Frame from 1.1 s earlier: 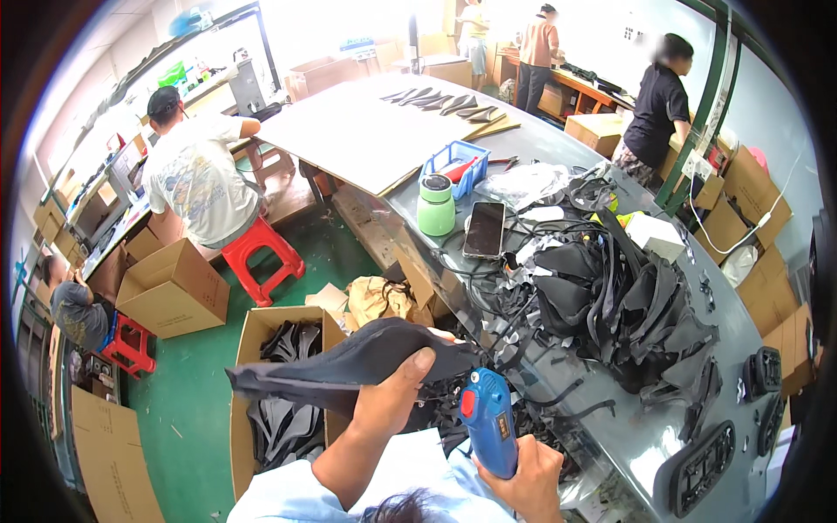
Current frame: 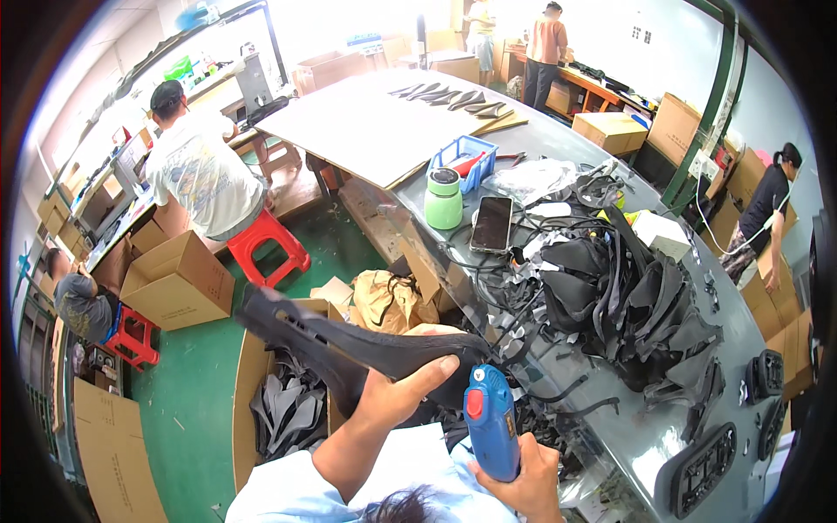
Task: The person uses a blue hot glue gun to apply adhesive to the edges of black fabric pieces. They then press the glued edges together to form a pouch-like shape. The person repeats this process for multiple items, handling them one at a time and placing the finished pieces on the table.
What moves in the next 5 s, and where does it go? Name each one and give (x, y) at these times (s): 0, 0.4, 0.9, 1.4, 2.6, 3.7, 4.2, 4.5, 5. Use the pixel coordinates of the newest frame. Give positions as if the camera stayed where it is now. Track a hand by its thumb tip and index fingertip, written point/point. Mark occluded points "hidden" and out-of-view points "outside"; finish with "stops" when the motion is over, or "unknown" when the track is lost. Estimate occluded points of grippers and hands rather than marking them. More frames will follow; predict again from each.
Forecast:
blue handheld power tool with red button: (492, 421) (487, 426) (485, 430) (510, 394) (499, 421) (481, 437) (487, 419) stops
black forked fabric piece: (370, 353) (424, 310) (430, 356) (433, 358) (365, 351) (384, 325) (433, 333) (422, 348) (423, 355)
left hand: (453, 361)/(460, 337) (454, 377)/(475, 355) (482, 397)/(485, 382) (474, 424)/(497, 387) (455, 372)/(469, 353) (469, 400)/(488, 383) (432, 329)/(427, 287) (440, 353)/(434, 319) (452, 365)/(456, 331)
right hand: (472, 468)/(513, 457) (483, 468)/(517, 460) (461, 485)/(502, 459) (475, 451)/(511, 432) (485, 469)/(518, 452) (480, 478)/(509, 467) (477, 464)/(507, 452) (471, 466)/(504, 456) (476, 460)/(508, 450)

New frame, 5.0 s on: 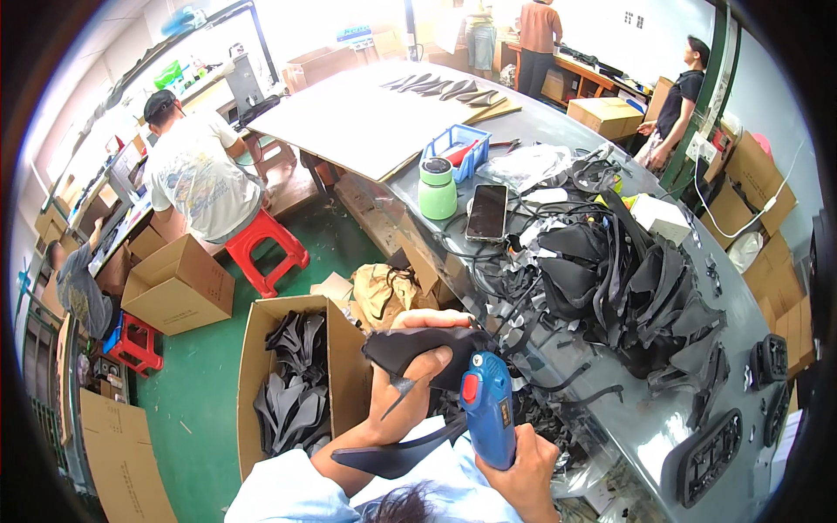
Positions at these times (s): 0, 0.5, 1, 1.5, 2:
blue handheld power tool with red button: (489, 409) (483, 417) (504, 410) (599, 341) (511, 401)
black forked fabric piece: (418, 348) (439, 352) (393, 434) (486, 425) (423, 346)
left hand: (448, 357)/(451, 322) (455, 379)/(481, 343) (462, 417)/(495, 379) (486, 441)/(508, 415) (402, 352)/(419, 320)
right hand: (478, 453)/(510, 442) (479, 460)/(508, 447) (493, 451)/(526, 436) (540, 398)/(564, 371) (480, 445)/(523, 435)

